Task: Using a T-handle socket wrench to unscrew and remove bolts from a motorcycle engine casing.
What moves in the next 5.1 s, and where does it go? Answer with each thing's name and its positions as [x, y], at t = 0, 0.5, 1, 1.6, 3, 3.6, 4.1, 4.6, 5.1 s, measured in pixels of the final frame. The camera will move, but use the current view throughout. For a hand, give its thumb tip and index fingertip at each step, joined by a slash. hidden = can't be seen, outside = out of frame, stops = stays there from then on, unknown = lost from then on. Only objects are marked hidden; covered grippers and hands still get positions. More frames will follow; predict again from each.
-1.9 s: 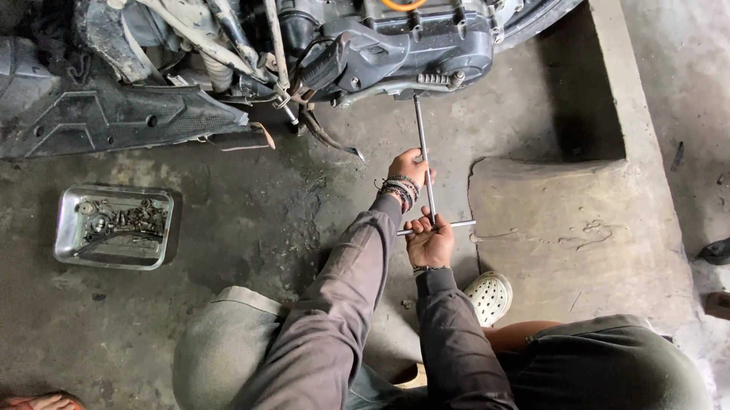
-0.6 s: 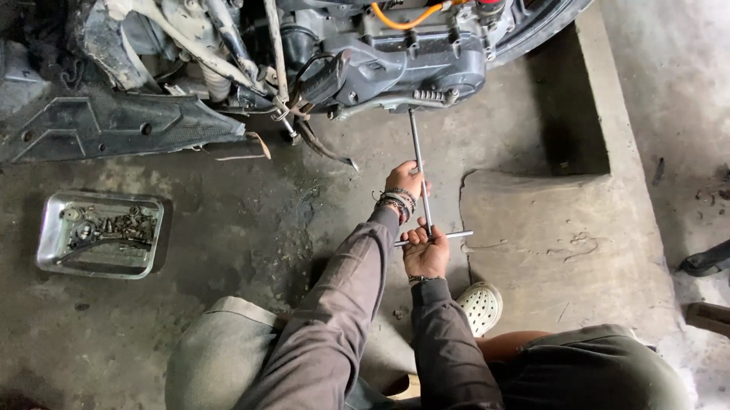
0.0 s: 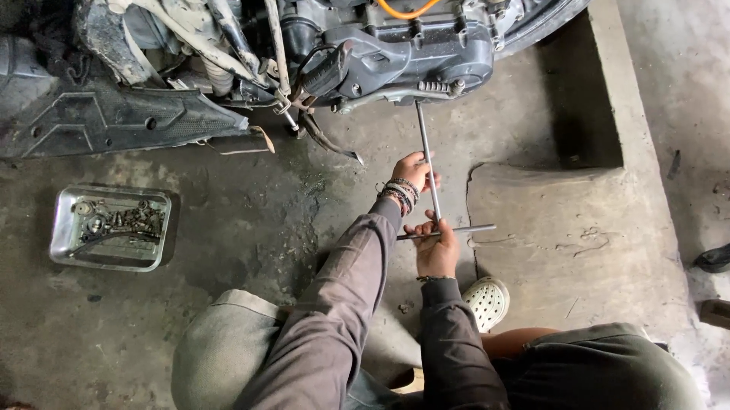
left hand: [430, 167]/[433, 156] [440, 183]/[436, 187] [440, 178]/[437, 179] [428, 190]/[425, 178] [433, 188]/[433, 175] [435, 184]/[433, 178] stops
right hand: [440, 220]/[427, 211] [433, 224]/[438, 213] [457, 226]/[458, 219] [411, 247]/[413, 230] [417, 249]/[417, 228] [436, 245]/[432, 239] [451, 236]/[455, 229] [430, 242]/[425, 233] [416, 252]/[417, 230]

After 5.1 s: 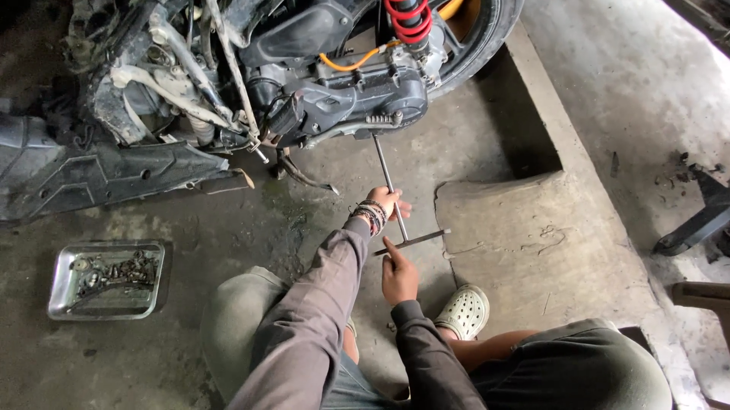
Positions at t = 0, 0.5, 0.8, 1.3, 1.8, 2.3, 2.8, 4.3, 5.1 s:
steel T-handle socket wrench: [392, 194] [392, 197] [390, 198] [388, 196] [389, 195] [388, 200] [400, 203] [413, 220] [411, 219]
left hand: [398, 194]/[401, 191] [397, 195]/[400, 192] [396, 196]/[400, 192] [394, 194]/[398, 192] [396, 194]/[398, 193] [394, 194]/[397, 193] [406, 199]/[408, 201] [376, 134]/[374, 136] [377, 136]/[374, 135]
right hand: [388, 259]/[386, 238] [387, 257]/[383, 238] [416, 252]/[421, 242] [397, 258]/[402, 246] [391, 267]/[393, 243] [381, 268]/[379, 245] [422, 245]/[409, 241] [426, 252]/[415, 248] [425, 250]/[415, 246]

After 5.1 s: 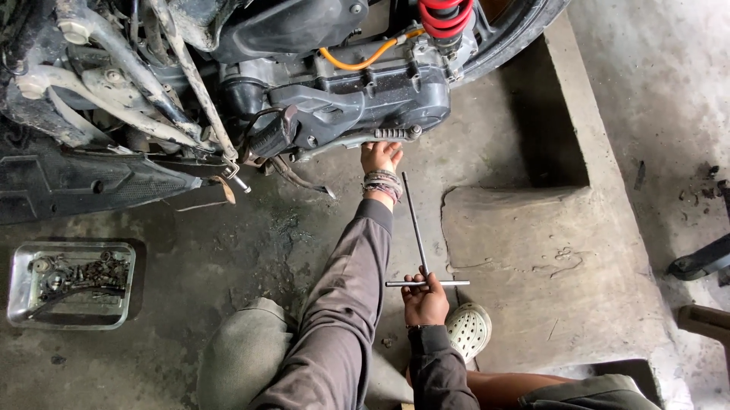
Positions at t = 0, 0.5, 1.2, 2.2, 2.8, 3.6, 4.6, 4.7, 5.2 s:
steel T-handle socket wrench: [417, 236] [416, 238] [370, 248] [276, 267] [303, 267] [382, 235] [375, 222] [375, 224] [368, 219]
left hand: [384, 137]/[380, 135] [391, 140]/[388, 141] [296, 219]/[293, 213] [134, 303]/[139, 307] [182, 268]/[188, 269] [372, 221]/[358, 212] [383, 221]/[378, 211] stops
right hand: [432, 273]/[421, 267] [430, 274]/[419, 269] [389, 278]/[377, 276] [314, 284]/[310, 286] [339, 292]/[328, 293] [400, 278]/[385, 271] [393, 272]/[379, 262] [391, 274]/[378, 264] [391, 285]/[402, 275]

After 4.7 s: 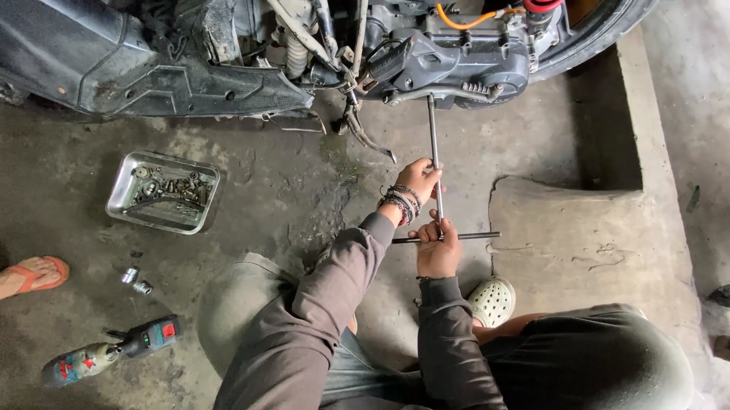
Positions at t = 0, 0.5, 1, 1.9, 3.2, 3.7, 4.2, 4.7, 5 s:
left hand: [445, 173]/[440, 170] [443, 177]/[440, 170] [448, 181]/[444, 182] [441, 178]/[448, 171] [436, 179]/[442, 170] [431, 179]/[438, 172] [438, 173]/[447, 168] stops
right hand: [443, 221]/[432, 211] [436, 240]/[446, 236] [449, 239]/[460, 222] [461, 240]/[457, 230] [447, 244]/[394, 233] [426, 240]/[436, 223] [451, 237]/[414, 224] [430, 246]/[438, 237] [442, 236]/[434, 235]

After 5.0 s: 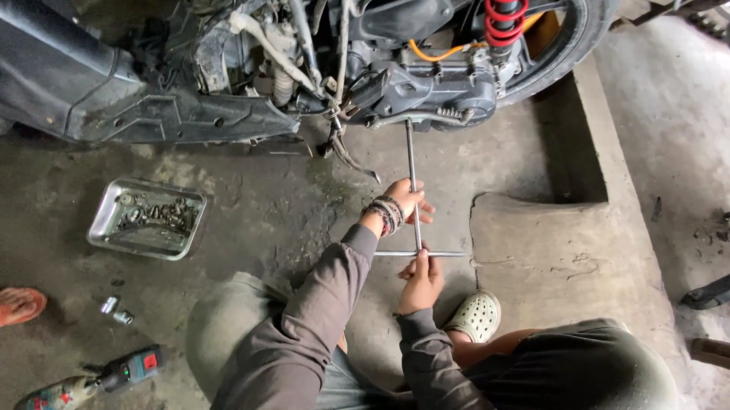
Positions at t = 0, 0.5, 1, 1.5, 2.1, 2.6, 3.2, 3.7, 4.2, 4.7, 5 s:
left hand: [421, 192]/[419, 184] [418, 194]/[416, 185] [420, 193]/[420, 183] [420, 190]/[421, 182] [421, 191]/[423, 184] [419, 193]/[422, 187] [412, 205]/[408, 207] [419, 206]/[417, 204] [415, 206]/[417, 202] stops
right hand: [425, 250]/[417, 249] [383, 271]/[390, 248] [365, 273]/[360, 266] [411, 259]/[411, 241] [413, 258]/[416, 239] [424, 254]/[417, 253] [401, 267]/[407, 263] [406, 261]/[405, 246] [414, 257]/[426, 243] [396, 263]/[389, 248] [412, 254]/[399, 248]

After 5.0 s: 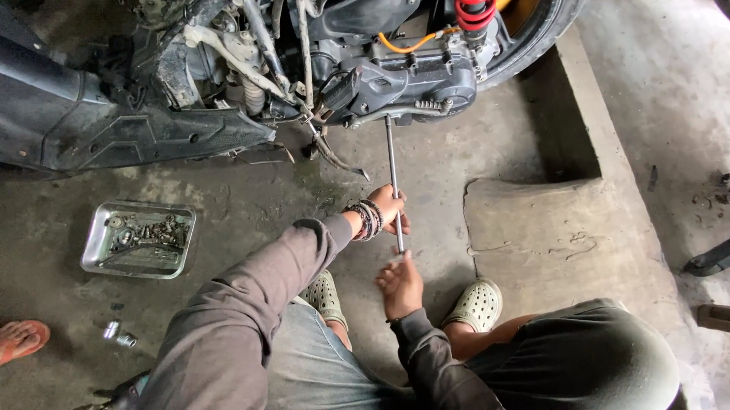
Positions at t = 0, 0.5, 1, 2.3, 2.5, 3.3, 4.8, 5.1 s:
steel T-handle socket wrench: [395, 191] [398, 192] [394, 195] [397, 196] [397, 194] [396, 198] [397, 216] [399, 212]
left hand: [402, 206]/[404, 199] [406, 204]/[406, 195] [397, 206]/[403, 196] [401, 202]/[405, 196] [402, 205]/[405, 194] [401, 203]/[405, 196] [387, 118]/[399, 121] [394, 120]/[399, 122]
right hand: [408, 252]/[394, 246] [381, 268]/[376, 250] [406, 250]/[398, 243] [374, 274]/[369, 251] [409, 260]/[400, 254] [383, 270]/[386, 248] [415, 249]/[418, 245] [417, 246]/[420, 244]

